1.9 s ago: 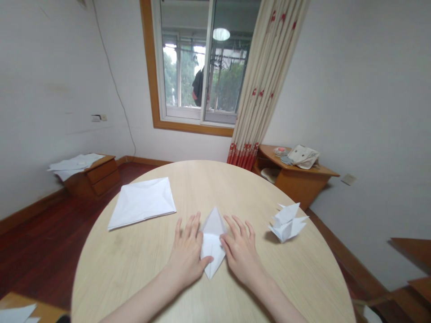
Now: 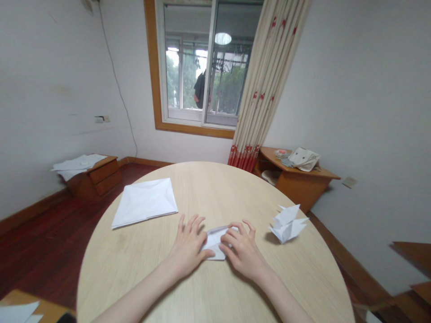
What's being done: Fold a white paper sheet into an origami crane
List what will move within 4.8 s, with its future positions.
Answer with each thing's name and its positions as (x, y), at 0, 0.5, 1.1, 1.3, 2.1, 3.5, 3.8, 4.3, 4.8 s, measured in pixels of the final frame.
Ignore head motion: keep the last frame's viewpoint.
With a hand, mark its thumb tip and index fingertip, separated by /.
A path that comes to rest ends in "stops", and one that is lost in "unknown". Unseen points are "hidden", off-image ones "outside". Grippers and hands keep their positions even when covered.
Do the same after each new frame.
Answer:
left hand: (215, 253)/(206, 243) (212, 254)/(209, 237) (211, 251)/(213, 226) (211, 251)/(214, 229) (210, 251)/(215, 238) (209, 253)/(213, 234) (207, 252)/(213, 238) (210, 249)/(215, 245) (210, 248)/(213, 248)
right hand: (222, 244)/(222, 246) (222, 246)/(222, 243) (224, 247)/(217, 229) (223, 248)/(215, 234) (219, 251)/(212, 236) (219, 248)/(217, 229) (225, 248)/(214, 239) (225, 251)/(216, 249) (225, 248)/(219, 251)

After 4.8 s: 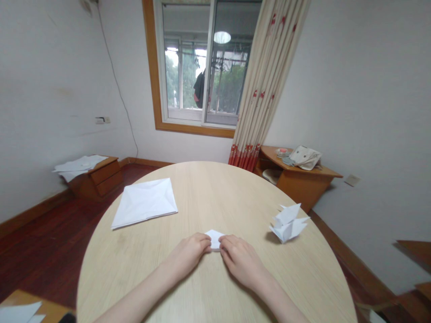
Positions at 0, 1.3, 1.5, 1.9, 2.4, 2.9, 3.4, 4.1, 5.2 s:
right hand: (225, 248)/(219, 251) (219, 244)/(216, 245) (222, 243)/(218, 244) (231, 245)/(225, 240) (230, 247)/(216, 238) (222, 244)/(209, 237) (225, 247)/(212, 238) (223, 247)/(210, 241) (225, 255)/(212, 261)

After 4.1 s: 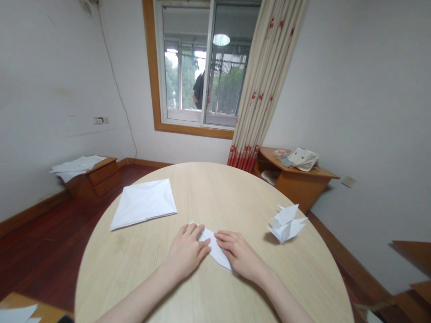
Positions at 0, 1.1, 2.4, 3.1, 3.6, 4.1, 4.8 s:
right hand: (222, 248)/(209, 242) (224, 255)/(211, 261) (216, 254)/(214, 257) (217, 248)/(217, 253) (218, 245)/(216, 248) stops

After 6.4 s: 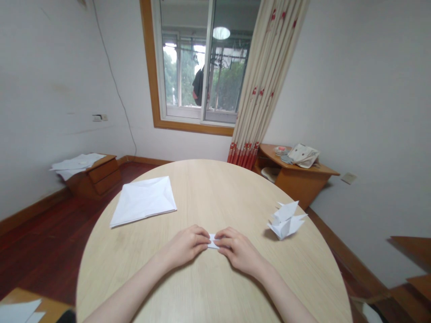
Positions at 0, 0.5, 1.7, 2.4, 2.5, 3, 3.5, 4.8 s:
left hand: (208, 245)/(214, 246) (208, 242)/(212, 248) (204, 242)/(203, 237) (203, 240)/(203, 238) (203, 238)/(203, 238) (207, 235)/(209, 236) (208, 249)/(207, 244) (210, 248)/(210, 243)
right hand: (220, 249)/(211, 247) (220, 244)/(212, 250) (221, 241)/(219, 240) (222, 241)/(220, 241) (222, 240)/(219, 240) (221, 236)/(218, 241) (217, 248)/(216, 248) (216, 246)/(215, 250)

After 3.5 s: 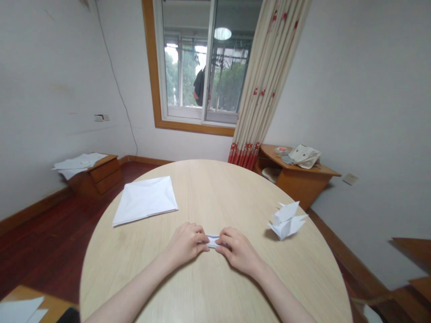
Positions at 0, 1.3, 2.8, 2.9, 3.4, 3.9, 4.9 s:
left hand: (209, 248)/(208, 244) (211, 247)/(211, 242) (211, 247)/(211, 237) (210, 246)/(213, 237) (208, 242)/(214, 239) (206, 239)/(213, 238) (203, 248)/(208, 241)
right hand: (218, 247)/(217, 248) (217, 246)/(216, 250) (223, 240)/(213, 241) (221, 241)/(212, 241) (219, 243)/(212, 241) (220, 246)/(214, 245) (223, 248)/(211, 246)

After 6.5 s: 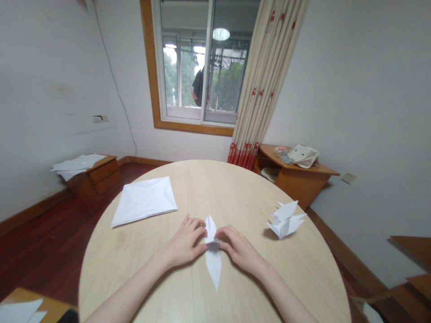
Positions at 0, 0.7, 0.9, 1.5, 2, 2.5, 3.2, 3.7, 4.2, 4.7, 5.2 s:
white folded origami paper: (212, 248) (212, 244) (212, 243) (212, 243) (213, 244) (213, 244) (214, 245) (215, 241) (212, 231) (213, 231) (213, 227)
left hand: (208, 245)/(208, 241) (205, 236)/(203, 237) (204, 237)/(202, 224) (204, 234)/(205, 231) (209, 236)/(205, 230) (206, 235)/(205, 231) (208, 236)/(208, 222) (210, 235)/(212, 216) (208, 228)/(213, 215) (208, 226)/(211, 228) (208, 230)/(212, 231)
right hand: (221, 242)/(215, 239) (218, 238)/(216, 222) (217, 237)/(210, 225) (215, 238)/(207, 225) (215, 232)/(209, 228) (217, 232)/(218, 230) (216, 236)/(214, 235) (216, 234)/(213, 233) (219, 232)/(218, 219) (223, 230)/(217, 230) (223, 231)/(218, 236)

